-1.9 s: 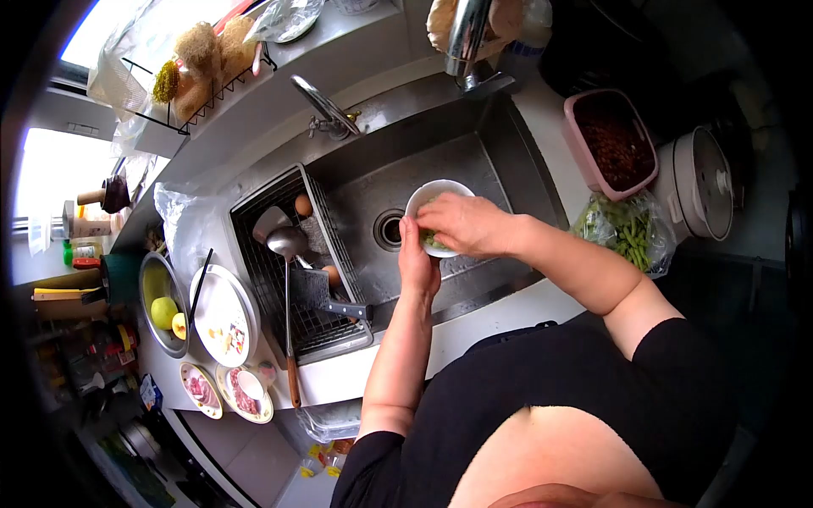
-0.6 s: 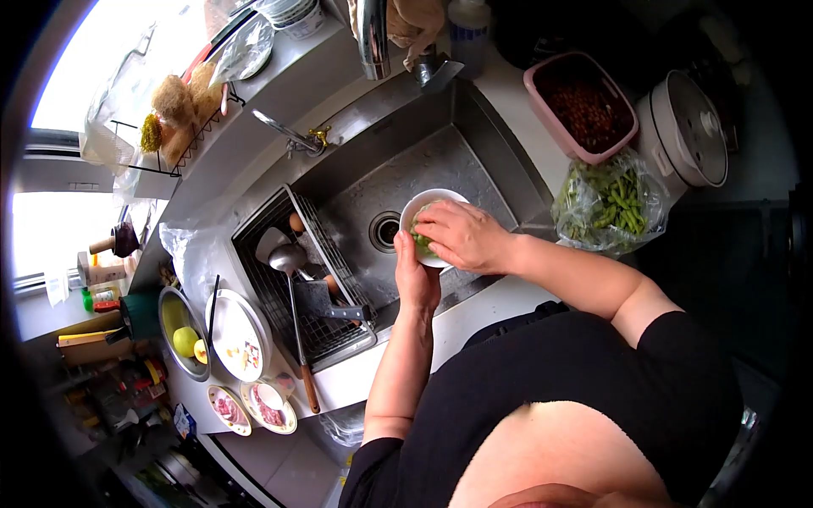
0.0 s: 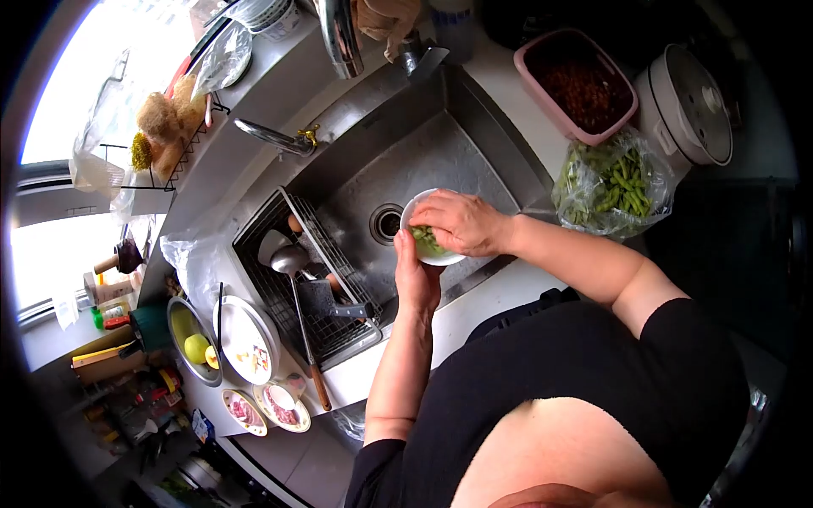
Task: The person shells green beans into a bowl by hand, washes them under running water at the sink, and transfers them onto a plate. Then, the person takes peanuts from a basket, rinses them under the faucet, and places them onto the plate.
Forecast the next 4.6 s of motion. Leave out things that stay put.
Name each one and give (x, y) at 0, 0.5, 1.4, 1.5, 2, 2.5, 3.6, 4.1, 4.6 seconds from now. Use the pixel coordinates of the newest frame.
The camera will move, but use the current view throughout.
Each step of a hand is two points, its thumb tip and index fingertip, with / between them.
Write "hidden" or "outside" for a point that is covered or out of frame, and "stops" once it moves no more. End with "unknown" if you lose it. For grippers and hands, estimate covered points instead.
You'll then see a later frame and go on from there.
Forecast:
small white bowl of shelled green beans: (434, 227) (434, 225) (432, 264) (431, 266) (430, 229) (425, 200) (361, 202) (359, 187) (369, 199)
left hand: (398, 232)/(418, 215) (400, 224)/(421, 220) (413, 232)/(428, 252) (412, 232)/(427, 255) (407, 196)/(417, 215) (387, 192)/(406, 186) (334, 222)/(341, 204) (333, 206)/(340, 190) (344, 217)/(353, 200)
right hand: (436, 229)/(417, 220) (436, 229)/(419, 228) (424, 253)/(412, 262) (424, 253)/(412, 259) (416, 194)/(406, 217) (410, 211)/(402, 195) (299, 139)/(313, 136) (312, 133)/(322, 134) (311, 132)/(316, 145)

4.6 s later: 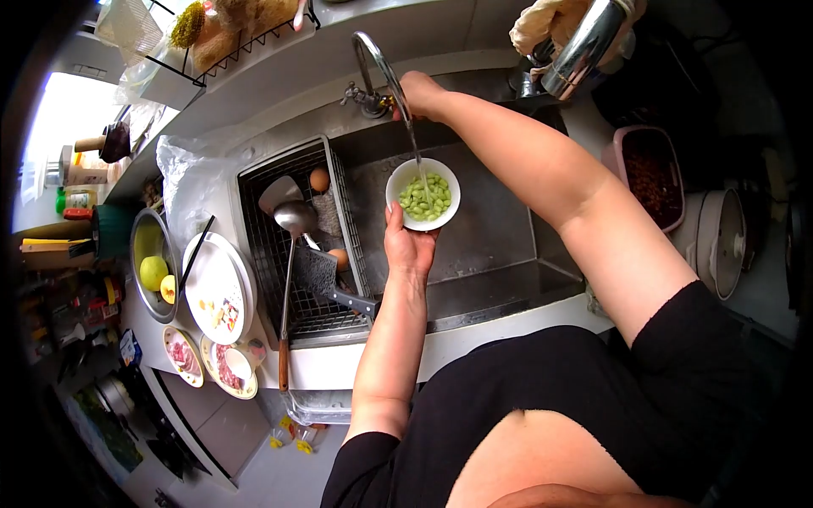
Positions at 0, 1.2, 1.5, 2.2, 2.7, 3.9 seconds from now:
small white bowl of shelled green beans: (423, 194) (450, 195) (450, 202) (482, 239) (525, 274) (505, 264)
left hand: (390, 203)/(403, 187) (417, 191)/(431, 180) (415, 195)/(430, 187) (431, 219)/(454, 219) (504, 261)/(520, 237) (462, 237)/(490, 221)
right hand: (395, 96)/(394, 113) (376, 103)/(401, 119) (384, 113)/(408, 109) (519, 231)/(494, 218) (555, 260)/(533, 247) (527, 267)/(534, 240)

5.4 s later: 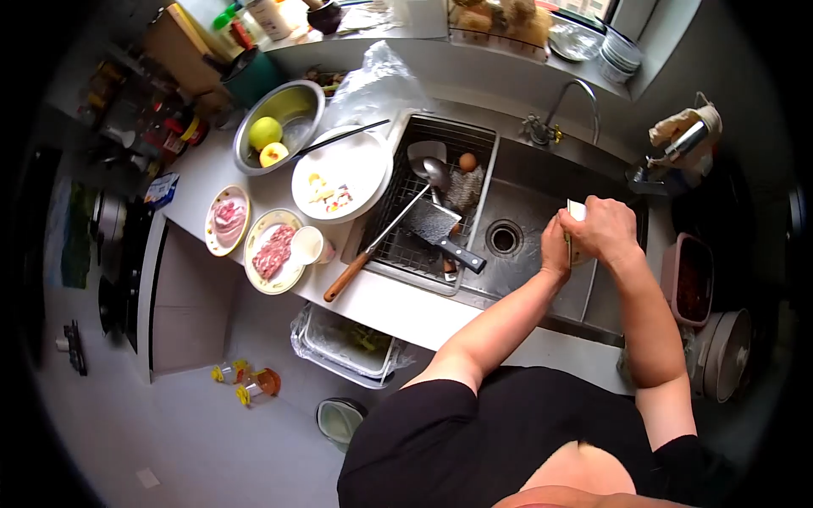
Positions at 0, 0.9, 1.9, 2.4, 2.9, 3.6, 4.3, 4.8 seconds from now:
small white bowl of shelled green beans: (577, 231) (542, 203) (550, 209) (563, 224) (585, 277) (589, 282) (238, 169) (262, 200)
left hand: (558, 213)/(575, 215) (524, 181)/(541, 175) (534, 187)/(550, 179) (534, 197)/(551, 184) (621, 315)/(632, 262) (568, 246)/(577, 256) (220, 194)/(229, 186) (246, 216)/(254, 212)
right hand: (565, 214)/(593, 220) (511, 190)/(550, 182) (531, 198)/(566, 193) (581, 206)/(584, 210) (618, 291)/(605, 267) (626, 299)/(609, 288) (578, 258)/(573, 268) (573, 254)/(569, 242)

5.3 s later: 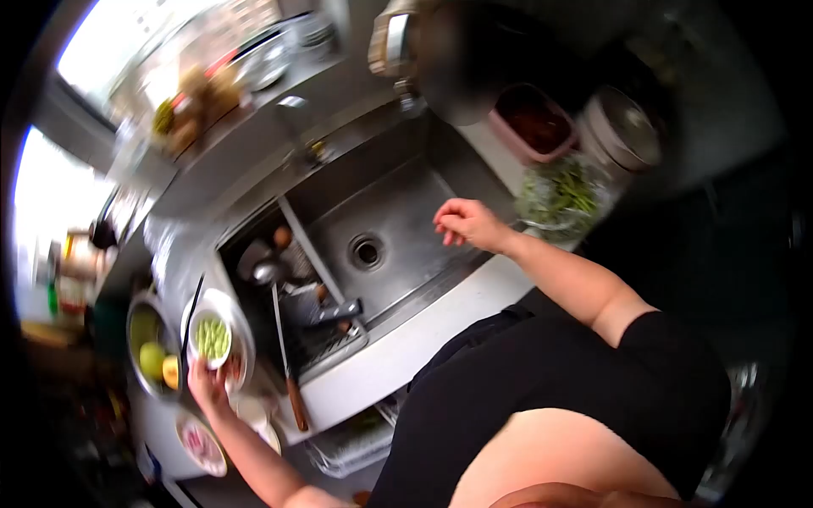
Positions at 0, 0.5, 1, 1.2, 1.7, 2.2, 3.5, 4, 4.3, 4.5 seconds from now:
pink basket of peanuts: (533, 123) (533, 123) (533, 123) (533, 123) (528, 123) (512, 121) (415, 313) (436, 263) (485, 162) (502, 133)
handful of peanuts: hidden hidden hidden hidden hidden hidden (416, 294) (456, 215) (501, 156) (515, 124)
left hand: (202, 355)/(204, 347) (182, 368)/(170, 363) (458, 191)/(442, 170) (520, 139)/(486, 134) (517, 144)/(506, 133) (496, 144)/(487, 134) (417, 367)/(394, 344) (423, 319)/(407, 298) (467, 207)/(456, 185) (485, 166)/(477, 149)
right hand: (442, 220)/(437, 223) (549, 122)/(546, 118) (509, 135)/(511, 109) (511, 132)/(501, 121) (534, 100)/(525, 107) (512, 112)/(510, 105) (396, 271)/(383, 294) (443, 187)/(434, 202) (494, 129)/(483, 136) (512, 100)/(502, 103)

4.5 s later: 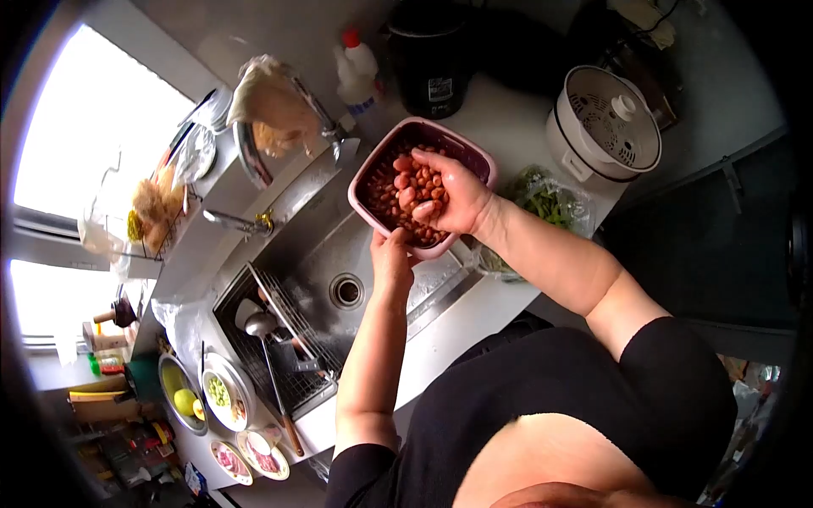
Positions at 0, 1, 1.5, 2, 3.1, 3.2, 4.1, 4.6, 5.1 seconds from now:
pink basket of peanuts: (423, 187) (460, 153) stops
handful of peanuts: (423, 187) (383, 214) (347, 250) (315, 284) (331, 260) (330, 258) (330, 236) stops
left hand: (408, 232)/(402, 207) (341, 201)/(361, 173) (297, 272)/(294, 246) (296, 279)/(295, 256) (305, 256)/(301, 242) (304, 253)/(300, 239) (305, 210)/(310, 192) (298, 224)/(304, 202) (294, 238)/(298, 213)
right hand: (417, 152)/(400, 165) (371, 179)/(359, 197) (303, 309)/(297, 303) (295, 320)/(275, 310) (345, 153)/(332, 147) (347, 151)/(335, 147) (311, 191)/(304, 191) (318, 198)/(304, 200) (330, 182)/(299, 197)

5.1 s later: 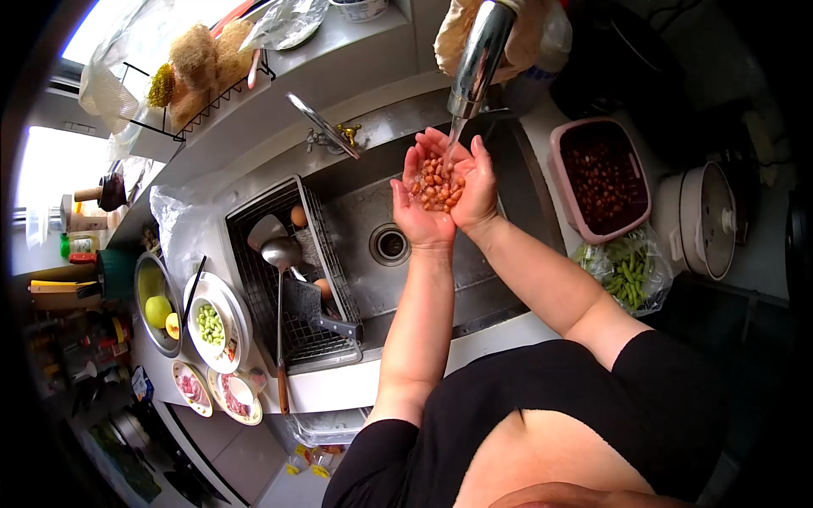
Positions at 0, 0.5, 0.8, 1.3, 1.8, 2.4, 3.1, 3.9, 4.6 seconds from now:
handful of peanuts: (437, 185) (424, 212) (416, 218) (401, 242) (393, 263) (377, 266) (357, 270) (211, 324) (211, 324)
left hand: (393, 178)/(414, 150) (395, 203)/(404, 182) (390, 215)/(392, 200) (372, 238)/(381, 228) (370, 249)/(378, 239) (399, 251)/(411, 234) (324, 275)/(322, 260) (158, 336)/(184, 302) (430, 271)/(473, 256)
right hand: (479, 137)/(428, 134) (452, 183)/(429, 163) (444, 195)/(422, 173) (411, 252)/(377, 235) (506, 108)/(494, 115) (393, 298)/(361, 258) (370, 304)/(345, 263) (519, 254)/(488, 241) (587, 178)/(609, 145)

